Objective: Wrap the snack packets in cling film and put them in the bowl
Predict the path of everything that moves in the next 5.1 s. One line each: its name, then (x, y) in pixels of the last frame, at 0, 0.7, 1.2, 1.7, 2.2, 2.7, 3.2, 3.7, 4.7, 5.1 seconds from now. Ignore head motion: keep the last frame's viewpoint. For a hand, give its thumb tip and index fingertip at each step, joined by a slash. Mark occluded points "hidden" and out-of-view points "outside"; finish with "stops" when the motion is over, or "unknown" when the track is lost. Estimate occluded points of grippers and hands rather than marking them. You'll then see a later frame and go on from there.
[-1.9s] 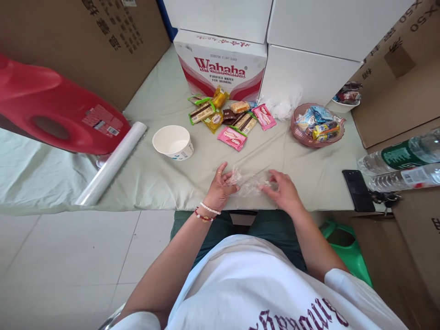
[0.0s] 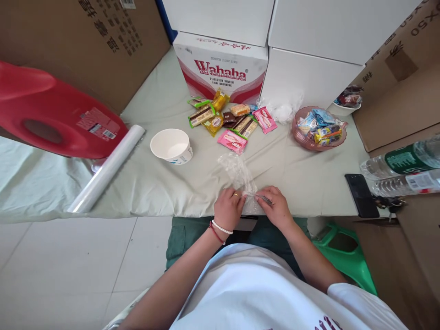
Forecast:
clear cling film sheet: (239, 176) (242, 186) (247, 183) (246, 174) (234, 187) (248, 193) (250, 189) (240, 183) (242, 186) (245, 182)
left hand: (246, 195)/(244, 197) (215, 191)/(213, 186) (232, 193)/(238, 170) (227, 177)/(225, 189) (221, 205)/(218, 187) (228, 169)/(227, 178) (232, 169)/(233, 176) (205, 159)/(201, 155) (223, 182)/(218, 164) (223, 181)/(220, 163)
right hand: (257, 196)/(254, 196) (271, 189)/(270, 186) (254, 177)/(251, 180) (266, 167)/(262, 170) (252, 168)/(248, 173) (270, 171)/(265, 174) (268, 172)/(264, 174) (268, 171)/(264, 171) (259, 162)/(263, 163) (270, 162)/(279, 165)

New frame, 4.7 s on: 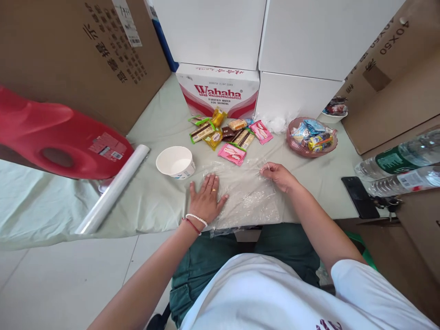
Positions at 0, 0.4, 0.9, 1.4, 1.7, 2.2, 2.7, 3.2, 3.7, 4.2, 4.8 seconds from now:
clear cling film sheet: (245, 196) (247, 192) (244, 197) (244, 197) (244, 197) (244, 197) (244, 200) (241, 202) (238, 205) (249, 200) (246, 202)
pink snack packet: (232, 154) (232, 154) (227, 152) (257, 138) (257, 127) (249, 174) (245, 189) stops
pink snack packet: (261, 131) (261, 131) (261, 131) (255, 131) (257, 128) (248, 176) (244, 191) stops
left hand: (226, 194)/(220, 176) (226, 193)/(222, 176) (222, 199)/(217, 180) (222, 198)/(218, 180) (222, 197)/(218, 180) (220, 196)/(217, 180) (219, 200)/(218, 202) (221, 204)/(213, 207) (199, 205)/(193, 207) (240, 203)/(230, 183) (210, 205)/(214, 204)
right hand: (259, 172)/(263, 173) (269, 171)/(278, 173) (231, 155)/(236, 149) (251, 142)/(258, 136) (254, 137)/(265, 129) (254, 182)/(253, 163) (249, 199)/(246, 181) stops

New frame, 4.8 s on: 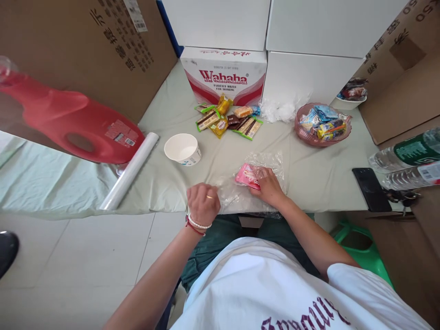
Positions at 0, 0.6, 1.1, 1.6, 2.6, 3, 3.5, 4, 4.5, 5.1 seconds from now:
pink snack packet: (249, 177) (251, 178) (250, 177) (248, 177) (249, 176) (249, 176) (248, 178) (263, 175) (246, 175) (242, 177)
pink snack packet: (247, 179) (249, 180) (249, 179) (247, 179) (247, 178) (247, 178) (247, 180) (261, 177) (243, 177) (240, 179)
left hand: (214, 190)/(217, 190) (224, 162)/(228, 161) (243, 185)/(236, 176) (219, 170)/(216, 177) (214, 184)/(219, 172) (224, 182)/(233, 175) (229, 191)/(228, 171) (232, 193)/(227, 171) (232, 194)/(227, 171) unknown
right hand: (251, 187)/(250, 167) (250, 186)/(250, 166) (251, 187)/(251, 168) (251, 187)/(250, 167) (251, 186)/(250, 166) (252, 187)/(250, 166) (250, 192)/(248, 168) (263, 183)/(259, 165) (245, 186)/(241, 164) (243, 187)/(241, 167)

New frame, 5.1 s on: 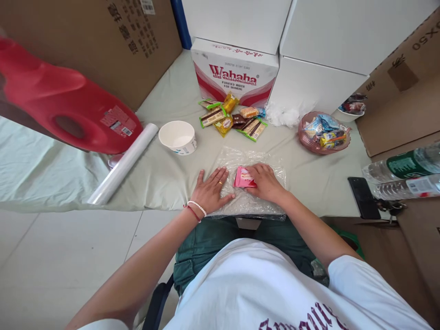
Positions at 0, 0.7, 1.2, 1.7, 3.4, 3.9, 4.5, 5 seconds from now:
clear cling film sheet: (246, 185) (251, 187) (251, 178) (247, 173) (247, 177) (255, 178) (258, 180) (248, 176)
right hand: (246, 188)/(245, 168) (270, 210)/(262, 208) (275, 182)/(270, 181) (281, 172)/(278, 170) (256, 187)/(239, 182) (254, 189)/(241, 185) (276, 181)/(279, 173) (257, 172)/(258, 175)

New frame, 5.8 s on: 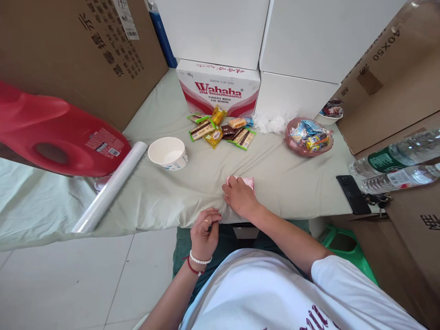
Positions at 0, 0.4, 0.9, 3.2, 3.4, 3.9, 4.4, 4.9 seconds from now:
clear cling film sheet: (247, 184) (249, 182) (256, 190) (298, 124) stops
pink snack packet: (247, 184) (249, 182) (256, 190) (298, 124) stops
crumpled cling film sheet: (284, 119) (284, 119) (284, 119) (284, 119) (283, 116) (288, 118) (259, 193) (269, 191)
left hand: (215, 218)/(223, 220) (233, 194)/(226, 182) (256, 197)/(251, 181) (218, 196)/(222, 194) (218, 196)/(223, 194) (218, 195)/(219, 194) (258, 197)/(250, 197) (256, 209)/(249, 210)
right hand: (226, 197)/(225, 192) (258, 180)/(258, 181) (267, 179)/(265, 174) (300, 98)/(308, 98) (289, 105)/(295, 107) (297, 113)/(294, 117) unknown

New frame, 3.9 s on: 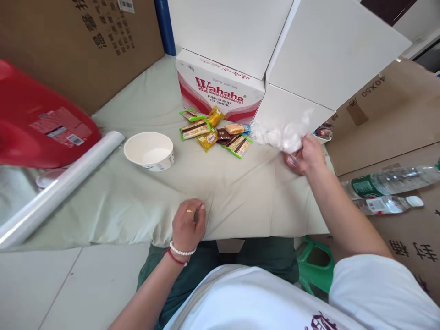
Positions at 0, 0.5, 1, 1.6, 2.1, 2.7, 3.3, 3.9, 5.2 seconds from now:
crumpled cling film sheet: (293, 137) (252, 208) (262, 208) (259, 216) (244, 208) (232, 199) (246, 184) (248, 187) (243, 199)
left hand: (206, 206)/(207, 205) (250, 214)/(241, 211) (248, 227)/(239, 227) (251, 215)/(240, 209) (238, 199)/(228, 198) (223, 193)/(218, 198) (221, 194)/(222, 185) (212, 193)/(206, 203) (212, 192)/(212, 190)

